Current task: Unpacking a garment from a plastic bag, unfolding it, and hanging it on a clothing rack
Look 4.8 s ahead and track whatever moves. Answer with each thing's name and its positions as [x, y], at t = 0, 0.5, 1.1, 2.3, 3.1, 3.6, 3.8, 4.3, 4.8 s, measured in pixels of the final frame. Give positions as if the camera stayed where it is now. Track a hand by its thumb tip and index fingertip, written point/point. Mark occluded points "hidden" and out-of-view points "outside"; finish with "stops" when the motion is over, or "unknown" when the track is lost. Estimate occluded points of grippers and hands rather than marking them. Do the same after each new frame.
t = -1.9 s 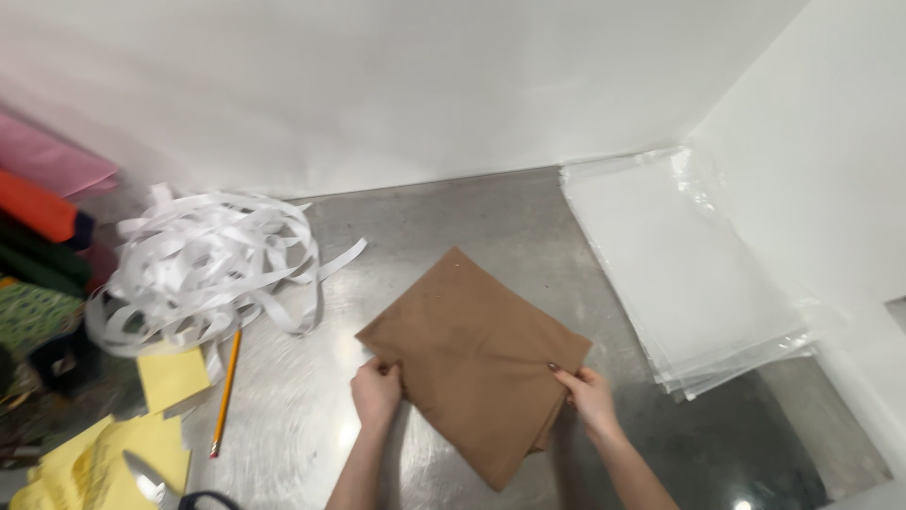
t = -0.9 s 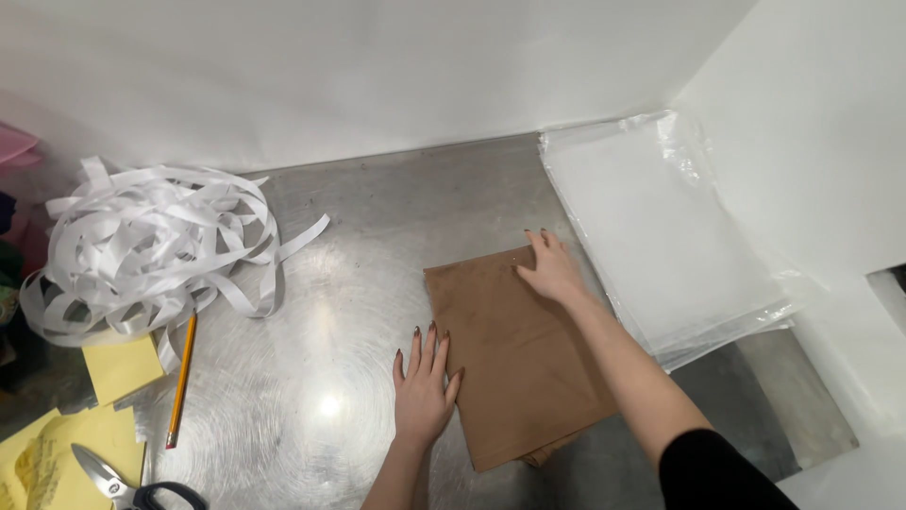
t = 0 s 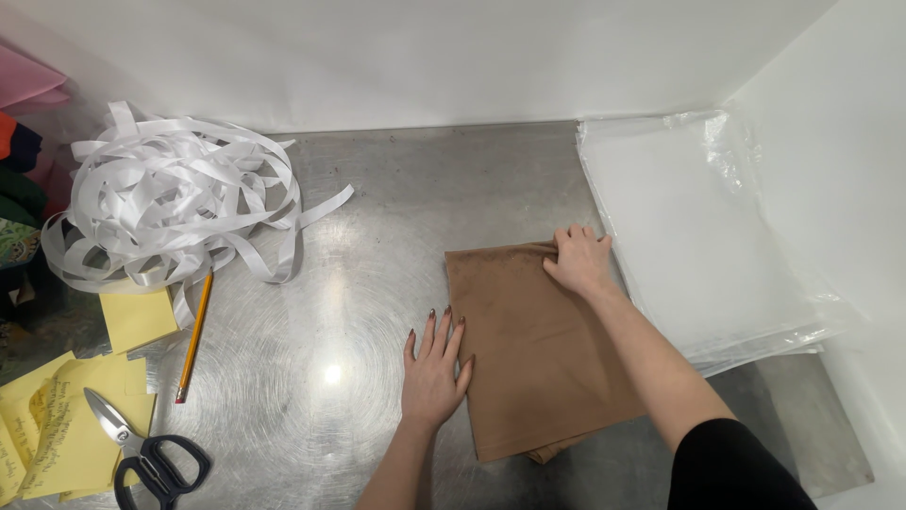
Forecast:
brown patterned T-shirt: [535, 351] [538, 350] [538, 350] [460, 383] [442, 369] [448, 362] [444, 361] [447, 371] [443, 371]
left hand: [471, 357]/[462, 322] [471, 357]/[462, 322] [469, 357]/[461, 323] [364, 374]/[355, 367] [298, 355]/[281, 371] [403, 331]/[389, 296] [316, 334]/[289, 305] [374, 413]/[361, 372] [318, 461]/[278, 442]
right hand: [550, 257]/[560, 249] [564, 265]/[573, 265] [577, 272]/[593, 282] [449, 351]/[435, 337] [574, 299]/[594, 292] [458, 316]/[462, 277] [541, 289]/[560, 256] [522, 350]/[530, 311] [597, 387]/[623, 375]

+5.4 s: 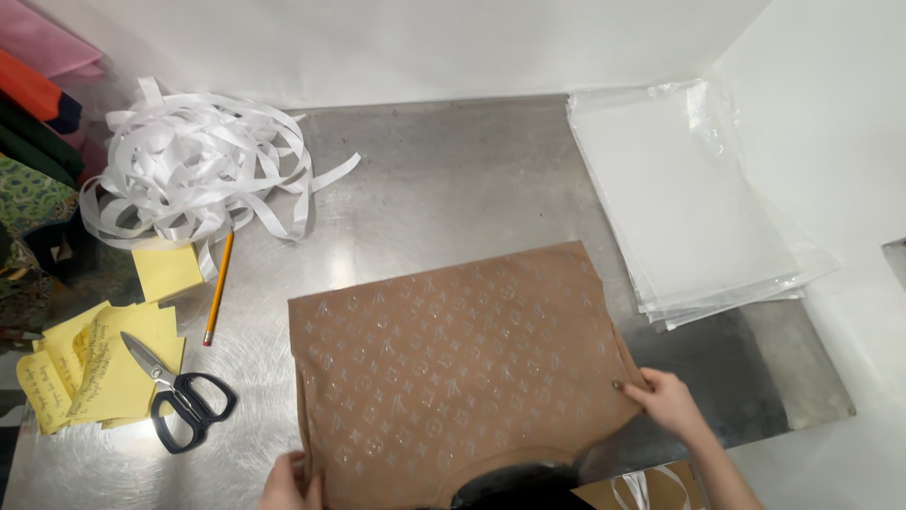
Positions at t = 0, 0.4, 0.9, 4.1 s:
brown patterned T-shirt: [456, 375] [456, 384] [458, 380] [455, 332]
left hand: [321, 472]/[307, 459] outside/[339, 465] [332, 500]/[345, 465] [308, 398]/[279, 396]
right hand: [618, 384]/[623, 389] [620, 449]/[593, 398] [618, 417]/[599, 409] [652, 394]/[664, 403]

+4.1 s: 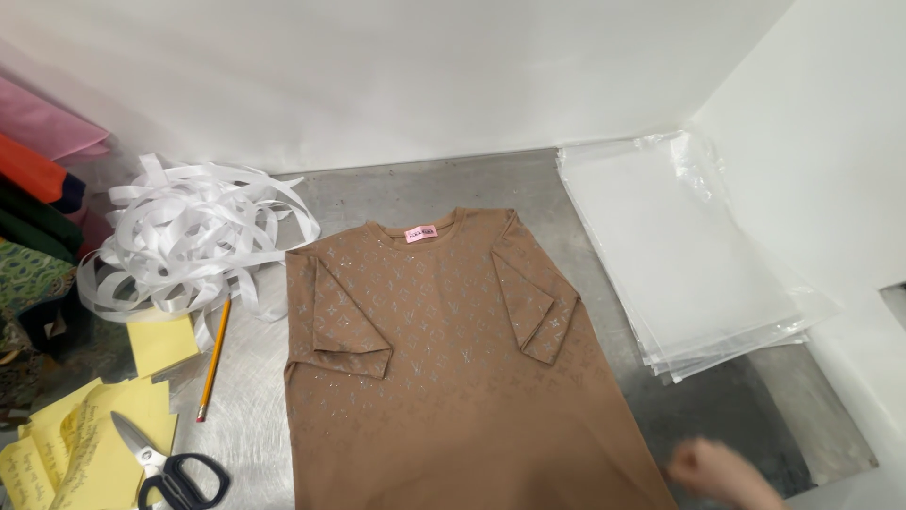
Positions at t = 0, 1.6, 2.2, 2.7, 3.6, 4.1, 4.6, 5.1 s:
brown patterned T-shirt: [453, 390] [456, 334] [456, 347] [465, 349] [458, 353] [452, 347] [445, 336] [444, 341]
left hand: [301, 470]/[270, 470] [349, 341]/[309, 327] [353, 341]/[313, 327] [342, 342]/[303, 334] [325, 348]/[322, 358] [156, 350]/[161, 360] [127, 332]/[117, 336] [300, 315]/[273, 291]
right hand: [660, 448]/[673, 457] [644, 219]/[645, 224] [591, 251]/[607, 233] [552, 251]/[573, 233] [396, 294]/[406, 265] stops

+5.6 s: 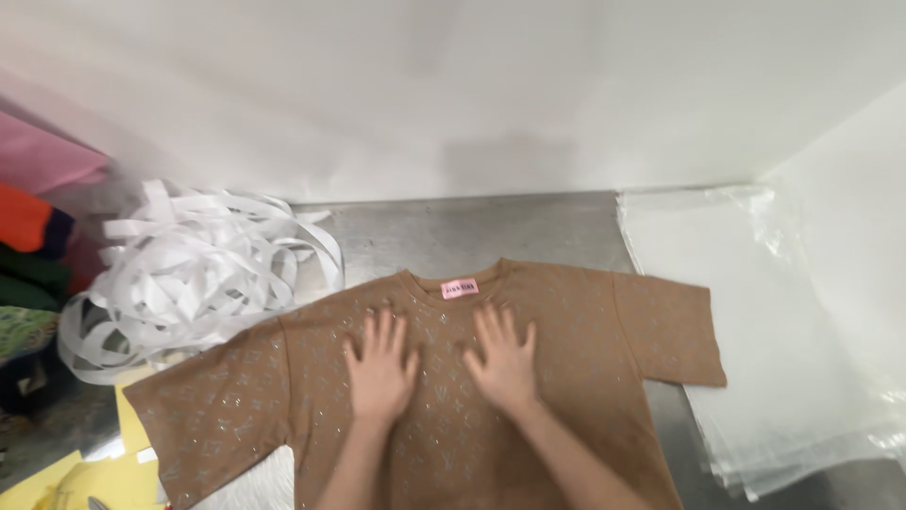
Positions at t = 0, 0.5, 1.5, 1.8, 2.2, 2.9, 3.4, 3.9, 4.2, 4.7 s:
brown patterned T-shirt: [474, 425] [481, 422] [481, 406] [488, 424] [496, 466] outside outside hidden hidden hidden
left hand: [414, 348]/[397, 312] [390, 314]/[368, 284] [437, 303]/[427, 282] [437, 322]/[437, 310] [419, 343]/[423, 341] [404, 490]/[411, 497] outside unknown
right hand: [468, 348]/[480, 309] [561, 284]/[578, 261] [526, 288]/[529, 286] [543, 304]/[547, 303] [569, 336]/[572, 332] outside/[702, 507] outside unknown

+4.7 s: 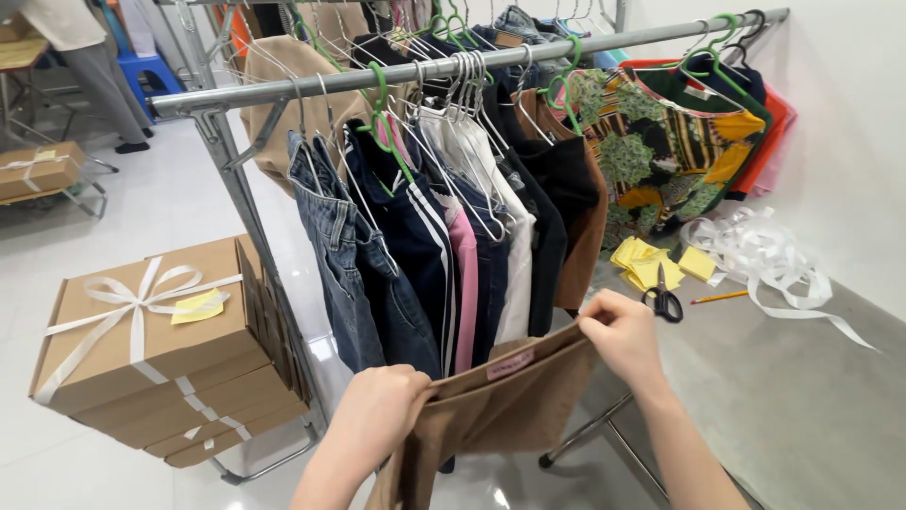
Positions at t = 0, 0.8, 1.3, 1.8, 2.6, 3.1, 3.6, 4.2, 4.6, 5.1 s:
brown patterned T-shirt: [481, 418] [467, 392] [453, 388] [447, 391] [450, 405] [463, 415] [461, 417] [472, 424] stops
silver wire hanger: hidden [475, 168] [464, 158] [486, 149] [662, 302] [657, 370] [654, 365] [566, 359] [512, 369] [521, 368]
left hand: [426, 388]/[408, 411] [454, 317]/[440, 347] [434, 321]/[428, 346] [435, 320]/[428, 334] [425, 324]/[416, 349] [440, 329]/[424, 357] [435, 332]/[420, 357] [472, 343]/[457, 367] [514, 344]/[498, 377] [526, 359]/[508, 377]
right hand: [590, 327]/[585, 329] [469, 193]/[477, 181] [462, 166]/[463, 166] [472, 147]/[476, 150] [754, 345]/[733, 335] [753, 385]/[730, 391] [745, 377]/[726, 383] [663, 374]/[642, 372] [590, 383]/[577, 385] [586, 386]/[569, 388]

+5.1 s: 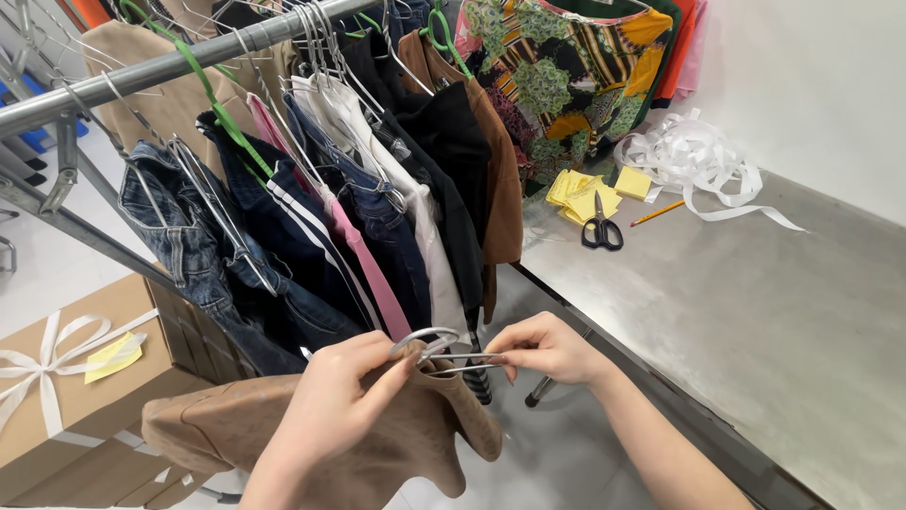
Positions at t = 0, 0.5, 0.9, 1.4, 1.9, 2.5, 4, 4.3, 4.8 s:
brown patterned T-shirt: [361, 439] [346, 443] [370, 449] [348, 449] [361, 430] [358, 446] [384, 440] [383, 449] [384, 432]
silver wire hanger: [420, 361] [391, 374] [344, 395] [281, 408] [258, 434] [250, 448] [288, 487] [277, 495] [289, 480]
left hand: [410, 359]/[402, 379] [394, 375]/[381, 386] [355, 401]/[335, 416] [289, 413]/[270, 436] [273, 436]/[267, 455] [269, 453]/[270, 459] [308, 459]/[309, 492] [300, 469]/[292, 503] [311, 457]/[310, 476]
right hand: [499, 358]/[484, 363] [482, 356]/[469, 370] [419, 364]/[397, 337] [449, 349]/[455, 347] [461, 322]/[480, 324] [449, 339]/[447, 350] [452, 327]/[463, 338] [454, 327]/[464, 340] [445, 331]/[456, 346]

